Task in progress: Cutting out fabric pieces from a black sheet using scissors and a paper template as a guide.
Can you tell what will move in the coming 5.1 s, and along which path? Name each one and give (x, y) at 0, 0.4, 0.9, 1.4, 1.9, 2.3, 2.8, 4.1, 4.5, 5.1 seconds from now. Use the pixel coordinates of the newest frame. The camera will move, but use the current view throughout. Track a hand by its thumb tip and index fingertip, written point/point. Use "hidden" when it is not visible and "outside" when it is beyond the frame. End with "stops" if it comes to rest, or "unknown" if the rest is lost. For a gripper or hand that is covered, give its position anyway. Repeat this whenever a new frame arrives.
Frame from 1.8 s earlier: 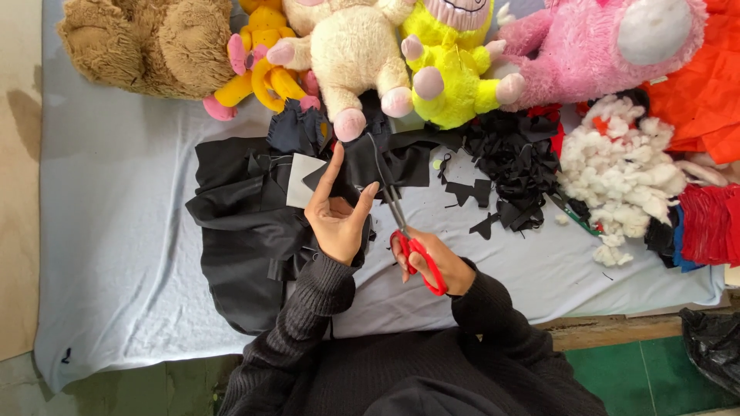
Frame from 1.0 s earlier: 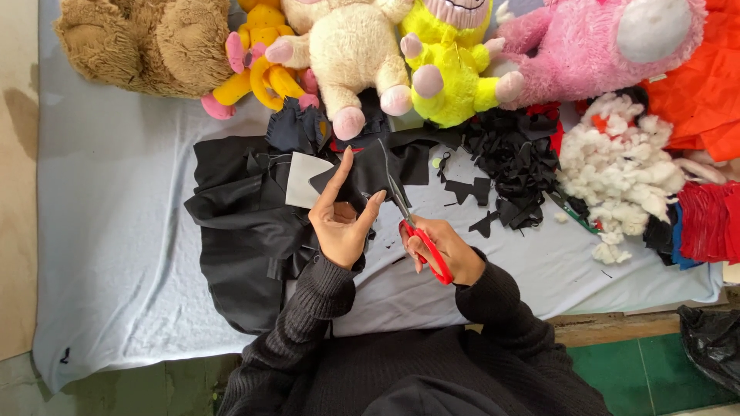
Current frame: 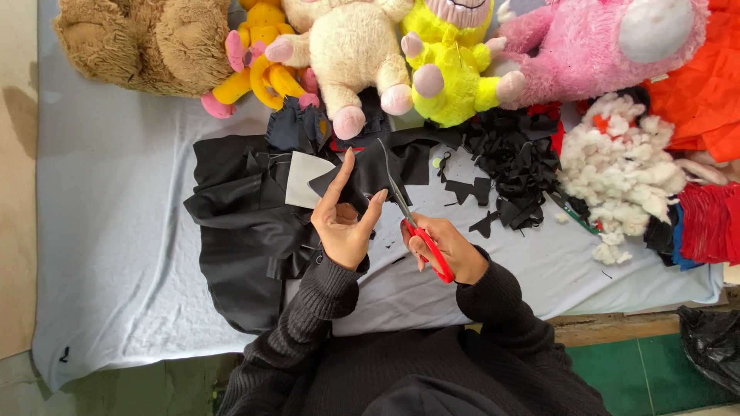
small black fabric piece with chalk outline: (364, 172) (363, 172) (361, 172) (361, 172) (368, 178) (372, 181) (373, 181) (374, 181) (375, 179) (381, 186)
left hand: (386, 190)/(344, 150) (387, 192)/(343, 151) (384, 191)/(338, 151) (386, 192)/(337, 152) (393, 198)/(350, 156) (398, 201)/(359, 160) (396, 206)/(361, 163) (396, 205)/(356, 167) (398, 205)/(366, 161) (405, 213)/(372, 169)

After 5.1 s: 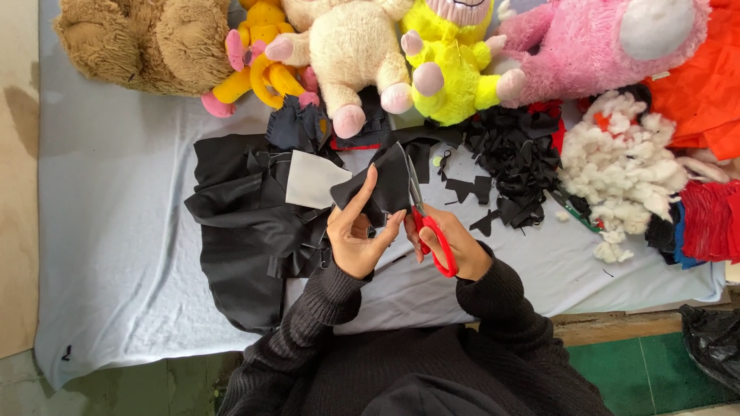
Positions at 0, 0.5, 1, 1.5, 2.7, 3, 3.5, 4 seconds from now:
left hand: (405, 213)/(371, 168) (402, 213)/(371, 171) (405, 214)/(373, 171) (390, 200)/(365, 166) (391, 202)/(360, 165) (394, 202)/(359, 162) (401, 203)/(357, 151) (398, 207)/(366, 166)

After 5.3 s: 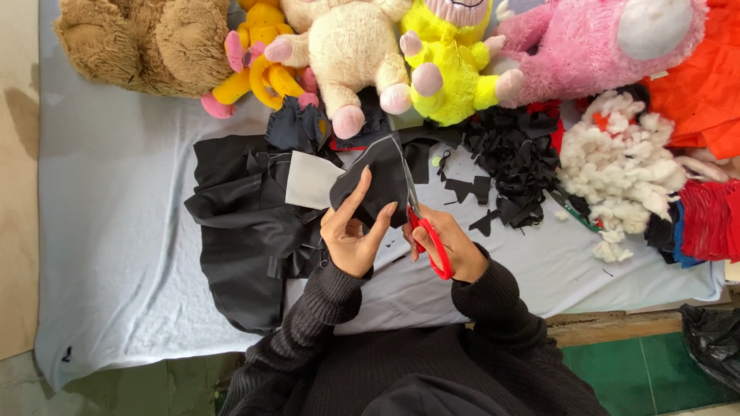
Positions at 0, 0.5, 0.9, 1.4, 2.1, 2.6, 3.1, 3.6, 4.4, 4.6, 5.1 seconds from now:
small black fabric piece with chalk outline: (376, 183) (374, 182) (374, 185) (368, 189) (371, 185) (373, 187) (375, 187) (369, 188) (369, 187) (368, 187) (360, 189)
left hand: (397, 201)/(364, 164) (396, 201)/(362, 161) (389, 202)/(378, 181) (383, 196)/(367, 172) (390, 199)/(359, 170) (395, 196)/(362, 166) (393, 199)/(363, 171) (391, 204)/(361, 174) (389, 204)/(359, 174) (387, 204)/(357, 174) (382, 201)/(343, 164)
right hand: (412, 225)/(404, 238) (411, 224)/(405, 238) (409, 228)/(405, 240) (409, 231)/(402, 243) (407, 226)/(402, 239) (402, 234)/(391, 232) (403, 224)/(394, 231) (403, 222)/(396, 234) (405, 222)/(406, 241) (404, 223)/(408, 244) (422, 244)/(401, 245)

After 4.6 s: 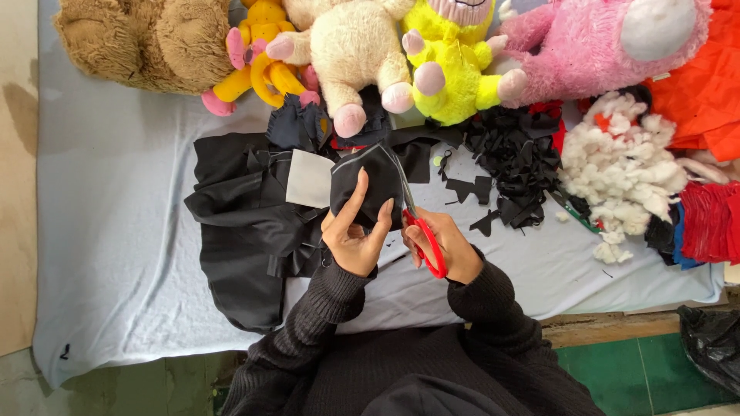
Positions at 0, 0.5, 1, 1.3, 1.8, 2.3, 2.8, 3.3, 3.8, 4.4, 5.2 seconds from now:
left hand: (388, 203)/(359, 173) (384, 201)/(345, 163) (389, 207)/(352, 176) (389, 204)/(353, 176) (390, 205)/(354, 177) (389, 206)/(355, 178) (390, 201)/(352, 169) (395, 215)/(358, 178) (399, 217)/(369, 181) (400, 217)/(368, 179) (401, 216)/(364, 175)
right hand: (406, 223)/(410, 244) (423, 244)/(402, 245) (412, 226)/(400, 237) (409, 223)/(400, 238) (403, 223)/(403, 239) (403, 220)/(405, 238) (410, 217)/(411, 238) (421, 232)/(403, 239) (418, 227)/(406, 241) (415, 222)/(406, 238) (412, 220)/(409, 236)

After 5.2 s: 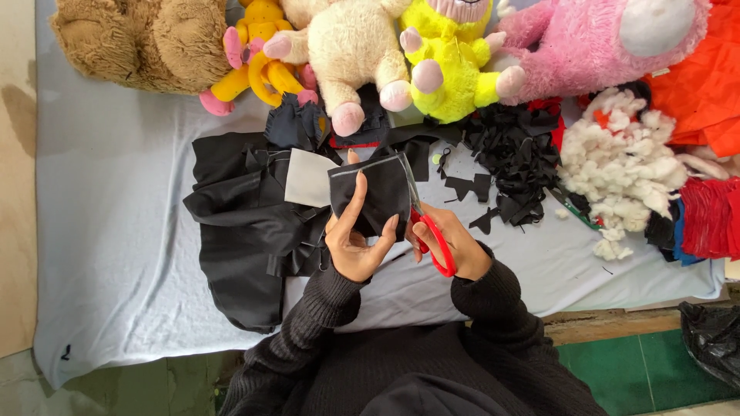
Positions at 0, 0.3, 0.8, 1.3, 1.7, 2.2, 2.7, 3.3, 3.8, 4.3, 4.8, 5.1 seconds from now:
red-handled scissors: (419, 214) (418, 214) (416, 214) (417, 215) (418, 214) (419, 212) (419, 213) (418, 213) (423, 217) (421, 229) stops
small black fabric piece with chalk outline: (370, 196) (369, 196) (368, 194) (370, 196) (369, 195) (368, 194) (368, 194) (366, 194) (350, 187) (349, 185) (355, 188) (356, 187)
left hand: (399, 215)/(361, 174) (398, 215)/(361, 175) (389, 208)/(355, 175) (395, 211)/(360, 177) (393, 211)/(360, 178) (393, 209)/(358, 173) (390, 209)/(357, 173) (390, 209)/(357, 173) (371, 199)/(339, 166) (379, 195)/(362, 154) (387, 199)/(374, 155) (387, 199)/(377, 154)
right hand: (410, 218)/(407, 235) (409, 219)/(410, 236) (411, 225)/(404, 234) (411, 222)/(403, 231) (409, 218)/(407, 234) (412, 220)/(413, 238) (412, 220)/(417, 240) (413, 221)/(420, 241) (425, 242)/(415, 234) (427, 250)/(421, 250) (418, 243)/(420, 250) (417, 235)/(425, 251)

